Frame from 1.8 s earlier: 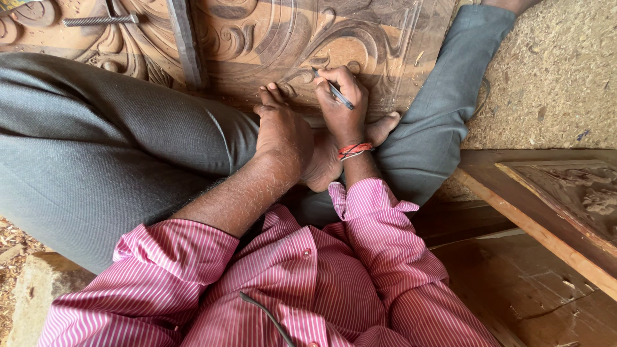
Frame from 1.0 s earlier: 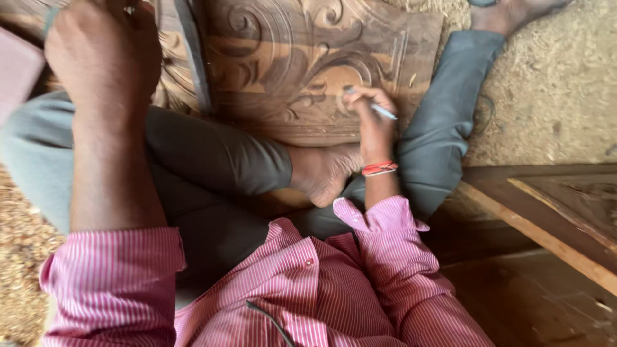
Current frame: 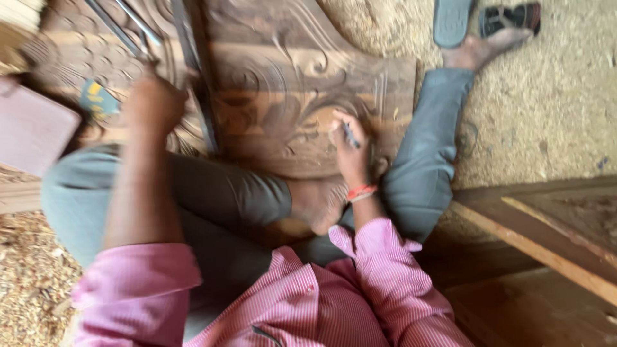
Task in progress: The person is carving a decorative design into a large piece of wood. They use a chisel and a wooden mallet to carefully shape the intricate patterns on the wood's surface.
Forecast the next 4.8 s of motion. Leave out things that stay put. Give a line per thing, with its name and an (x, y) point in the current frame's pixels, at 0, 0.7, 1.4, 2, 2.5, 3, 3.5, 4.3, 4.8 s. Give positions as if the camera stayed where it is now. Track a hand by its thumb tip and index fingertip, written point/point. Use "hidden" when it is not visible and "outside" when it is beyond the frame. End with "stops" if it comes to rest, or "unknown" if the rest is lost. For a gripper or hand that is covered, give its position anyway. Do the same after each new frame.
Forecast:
wooden mallet stick: (196, 69) (210, 48) (252, 38) (369, 133) (368, 129) (366, 126) (406, 102) (439, 68) (417, 59)
thin steel chisel: (349, 134) hidden hidden hidden (149, 53) (160, 23) (343, 43) (340, 61) (343, 60)
left hand: (186, 73)/(161, 74) (246, 77)/(246, 70) (281, 106)/(264, 87) (150, 68)/(137, 69) (148, 54)/(157, 63) (186, 50)/(187, 29) (327, 56)/(325, 56) (325, 51)/(341, 53) (325, 58)/(332, 59)
right hand: (333, 124)/(332, 112) (279, 80)/(269, 55) (313, 75)/(285, 73) (350, 145)/(354, 138) (349, 134)/(348, 130) (348, 136)/(350, 128) (376, 138)/(388, 110) (387, 116)/(414, 96) (376, 106)/(417, 76)

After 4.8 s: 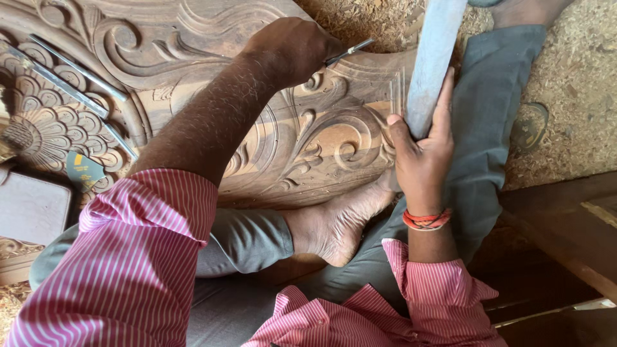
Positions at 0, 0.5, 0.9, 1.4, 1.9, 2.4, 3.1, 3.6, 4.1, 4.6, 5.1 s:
wooden mallet stick: (431, 67) (400, 67) (396, 73) (407, 70) (432, 74) (407, 66) (428, 72) (393, 67) (418, 77) (430, 77) (392, 69)
thin steel chisel: (348, 52) (349, 48) (351, 43) (349, 42) (347, 39) (344, 39) (339, 40) (337, 40) (329, 46) stops
left hand: (325, 56)/(336, 52) (322, 52)/(339, 50) (319, 54)/(329, 55) (316, 57)/(329, 54) (314, 56)/(320, 54) (314, 56)/(322, 51) (308, 58)/(322, 51) (306, 61)/(326, 47) (306, 72)/(325, 47) (301, 67)/(314, 51) (298, 68)/(306, 56)
right hand: (388, 117)/(441, 74) (389, 120)/(430, 78) (385, 117)/(402, 91) (391, 111)/(416, 72) (400, 97)/(428, 63) (395, 101)/(423, 60) (397, 94)/(424, 53) (390, 103)/(415, 58) (400, 96)/(421, 53) (401, 88)/(437, 40) (392, 97)/(419, 43)

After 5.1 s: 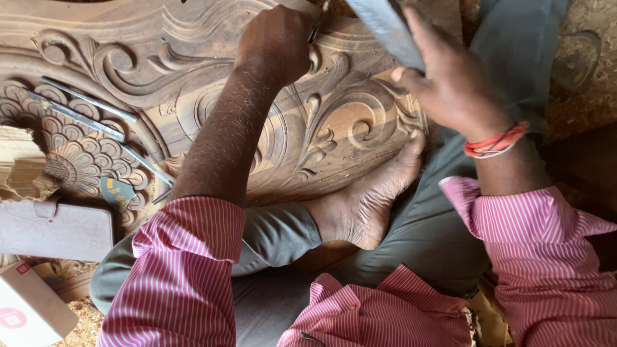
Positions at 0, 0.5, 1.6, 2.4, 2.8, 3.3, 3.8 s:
wooden mallet stick: (390, 31) (412, 33) (402, 24) (401, 21) (415, 17) (428, 44) (422, 34)
thin steel chisel: (318, 21) (312, 26) (307, 24) (301, 25) (304, 26) (301, 28) (306, 30)
left hand: (294, 49)/(300, 34) (295, 52)/(300, 28) (293, 54)/(293, 40) (301, 51)/(292, 39) (297, 50)/(293, 43) (294, 44)/(293, 20) (289, 54)/(294, 27)
right hand: (396, 63)/outside (401, 60)/outside (403, 59)/outside (399, 53)/outside (409, 47)/outside (403, 55)/(420, 21) (392, 45)/(404, 14)

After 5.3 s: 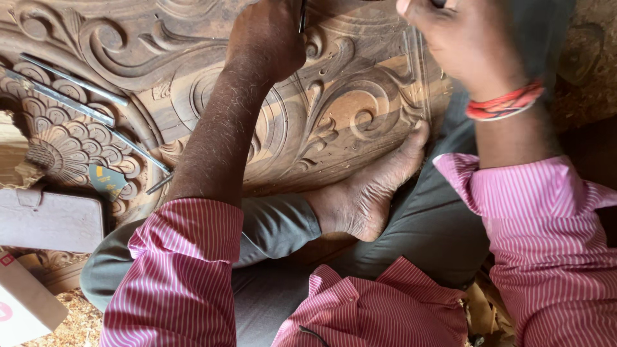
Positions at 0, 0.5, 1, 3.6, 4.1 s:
wooden mallet stick: hidden hidden (412, 7) (412, 9) (408, 24)
thin steel chisel: (303, 15) (302, 15) (301, 18) (296, 25) (291, 30)
left hand: (296, 41)/(289, 9) (293, 40)/(288, 10) (291, 45)/(288, 18) (291, 47)/(287, 21) (284, 42)/(280, 24)

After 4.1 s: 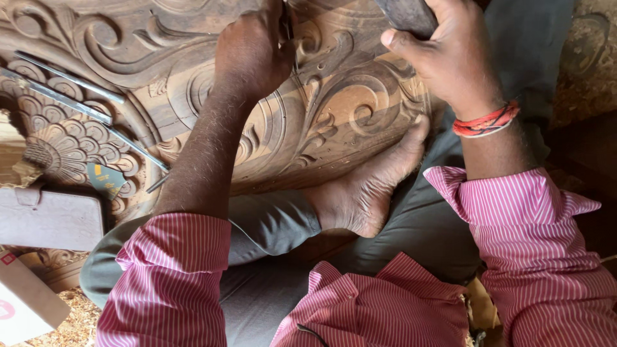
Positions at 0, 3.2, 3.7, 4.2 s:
wooden mallet stick: (407, 15) hidden (381, 17) (396, 16)
left hand: (281, 37)/(277, 18) (282, 41)/(274, 19) (287, 48)/(282, 26) (284, 43)/(283, 21)

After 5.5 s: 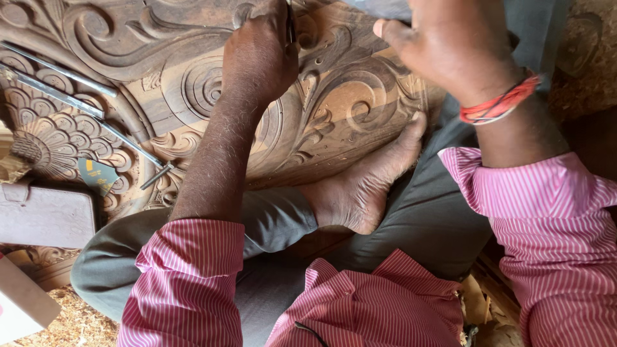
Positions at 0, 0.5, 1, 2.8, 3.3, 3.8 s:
wooden mallet stick: (384, 8) (403, 6) (423, 4) hidden (423, 9) (427, 15)
left hand: (288, 44)/(280, 13) (287, 46)/(277, 20) (289, 46)/(281, 16) (287, 51)/(283, 28) (287, 51)/(282, 28) (286, 38)/(280, 17)

